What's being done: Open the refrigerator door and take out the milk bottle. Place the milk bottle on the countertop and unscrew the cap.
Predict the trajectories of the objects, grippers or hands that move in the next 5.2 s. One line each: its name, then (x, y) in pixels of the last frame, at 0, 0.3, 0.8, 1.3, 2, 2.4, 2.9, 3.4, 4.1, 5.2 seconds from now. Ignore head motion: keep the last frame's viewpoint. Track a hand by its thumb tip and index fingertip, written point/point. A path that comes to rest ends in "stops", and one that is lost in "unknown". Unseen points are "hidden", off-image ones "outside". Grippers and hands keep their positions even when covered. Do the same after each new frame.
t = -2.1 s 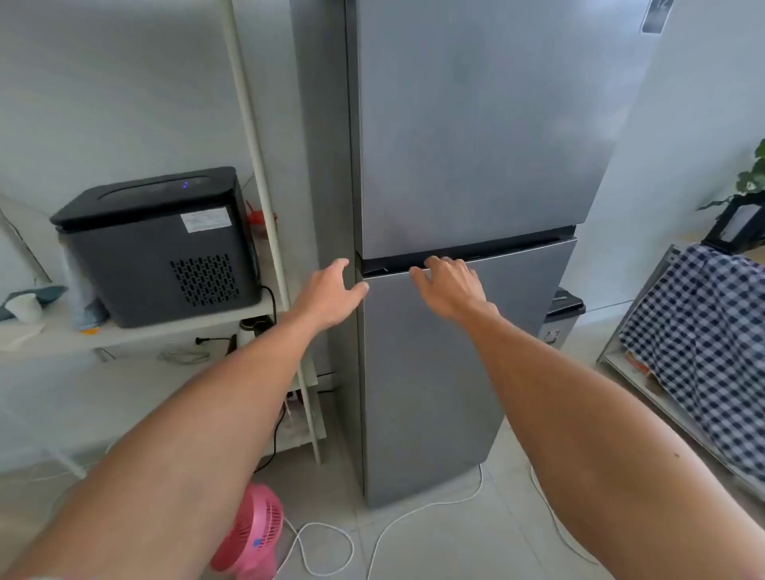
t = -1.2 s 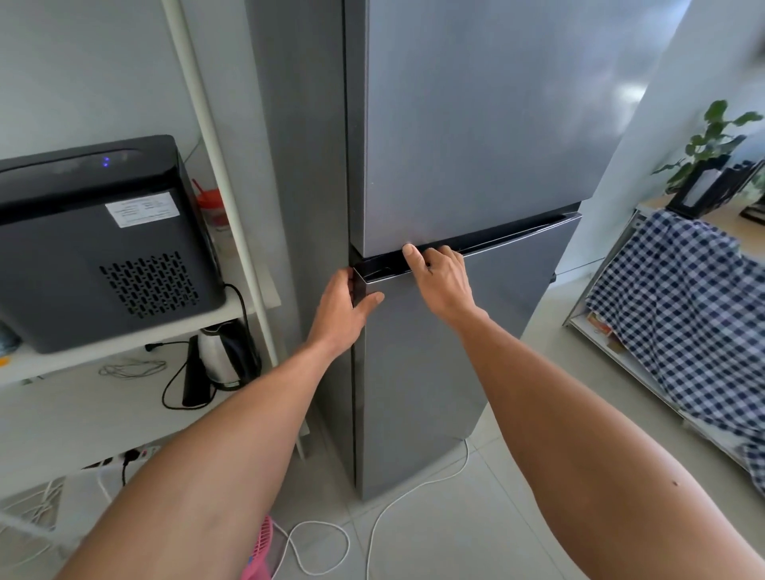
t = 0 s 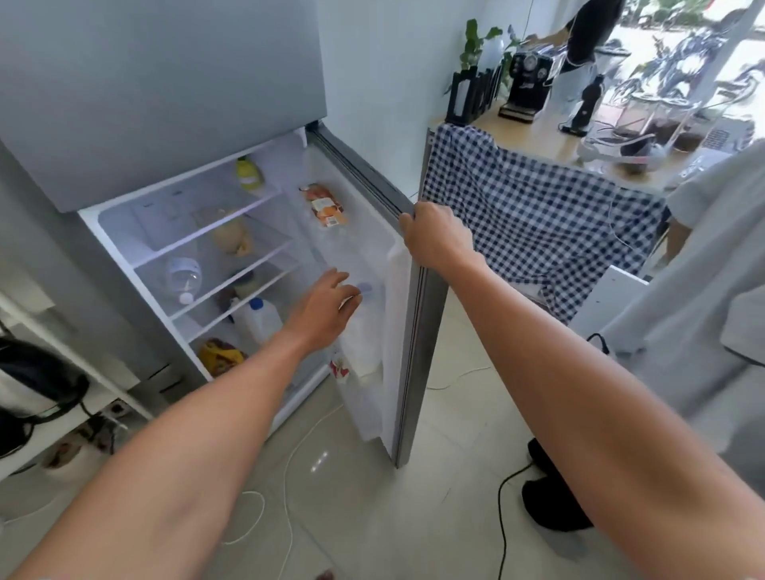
gray lower refrigerator door: (373, 299) (398, 278) (396, 258) (390, 238) (395, 242) (396, 272) (297, 334) (97, 370) (132, 279) (164, 247)
white plastic milk bottle: (362, 335) (362, 335) (362, 335) (425, 297) (406, 306) (378, 314) (241, 339) (82, 355) (50, 337) (225, 269)
blue bottle cap: (363, 289) (363, 289) (363, 289) (363, 289) (382, 289) (367, 276) (217, 274) (25, 286) outside (191, 201)
left hand: (356, 297)/(356, 295) (402, 278)/(409, 272) (409, 271)/(412, 259) (419, 293)/(433, 300) (378, 287)/(390, 304) (360, 270)/(375, 306) (202, 281)/(227, 311) (35, 298)/(39, 341) outside (182, 216)/(192, 248)
right hand: (413, 216)/(419, 229) (480, 218)/(480, 197) (502, 208)/(502, 180) (494, 200)/(502, 184) (490, 201)/(496, 186) (479, 216)/(485, 194) (334, 260)/(352, 251) (180, 279)/(191, 257) (143, 255)/(107, 217) (264, 267)/(252, 294)

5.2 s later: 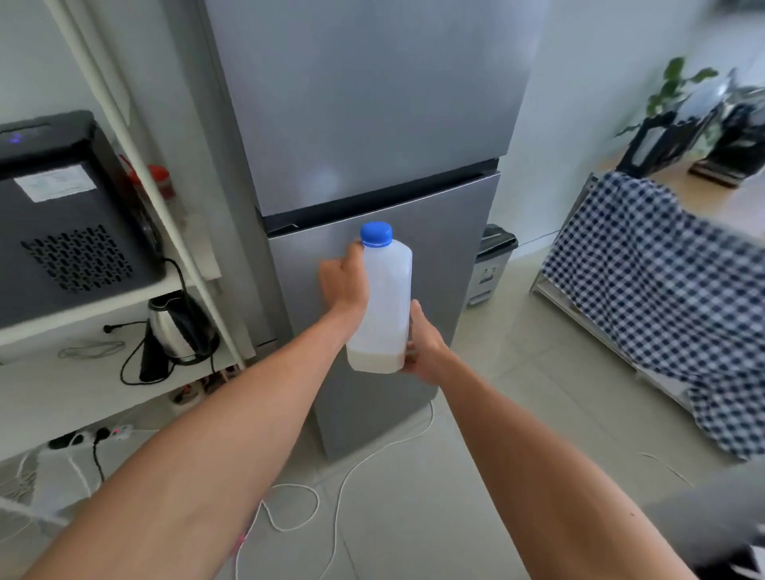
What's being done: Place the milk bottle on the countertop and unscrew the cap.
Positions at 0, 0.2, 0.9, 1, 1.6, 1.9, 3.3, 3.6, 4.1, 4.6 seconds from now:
white plastic milk bottle: (381, 304) (439, 306) outside outside hidden hidden hidden hidden hidden hidden
blue bottle cap: (377, 233) (449, 235) outside outside hidden hidden hidden hidden hidden hidden
left hand: (360, 243)/(358, 275) (430, 238)/(420, 273) outside outside unknown
right hand: (410, 304)/(389, 325) (471, 310)/(444, 330) outside outside unknown

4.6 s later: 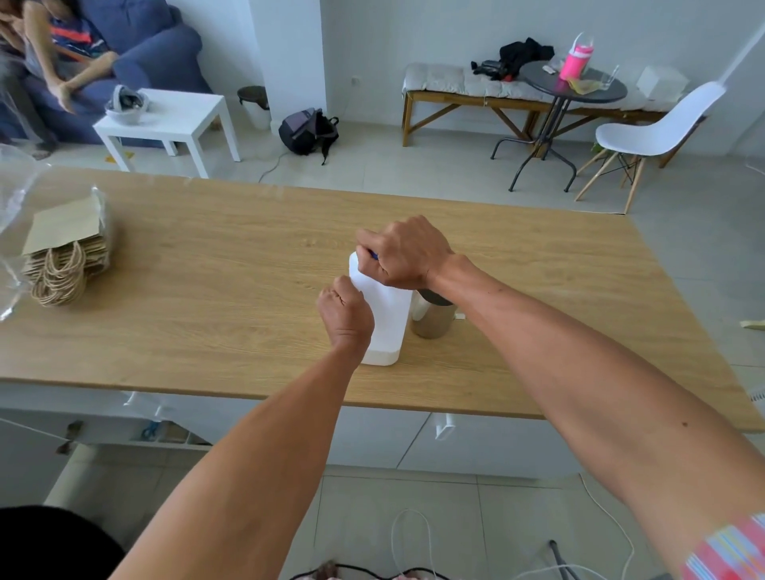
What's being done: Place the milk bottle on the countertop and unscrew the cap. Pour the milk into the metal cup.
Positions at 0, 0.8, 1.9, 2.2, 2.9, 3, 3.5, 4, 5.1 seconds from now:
white plastic milk bottle: (381, 311) (384, 312) (384, 308) (384, 307) (385, 307) (384, 306) (366, 323) (367, 328) (359, 314)
blue bottle cap: (375, 255) (377, 247) (445, 361) stops
left hand: (345, 284)/(350, 302) (343, 286)/(352, 305) (345, 286)/(350, 304) (345, 287)/(348, 303) (351, 263)/(349, 302) (353, 254)/(348, 293) (385, 254)/(368, 281) (391, 270)/(378, 293) (401, 265)/(388, 283)
right hand: (367, 244)/(381, 251) (375, 257)/(373, 252) (436, 358)/(457, 338) (475, 292)/(477, 287) (455, 321)/(444, 327) stops

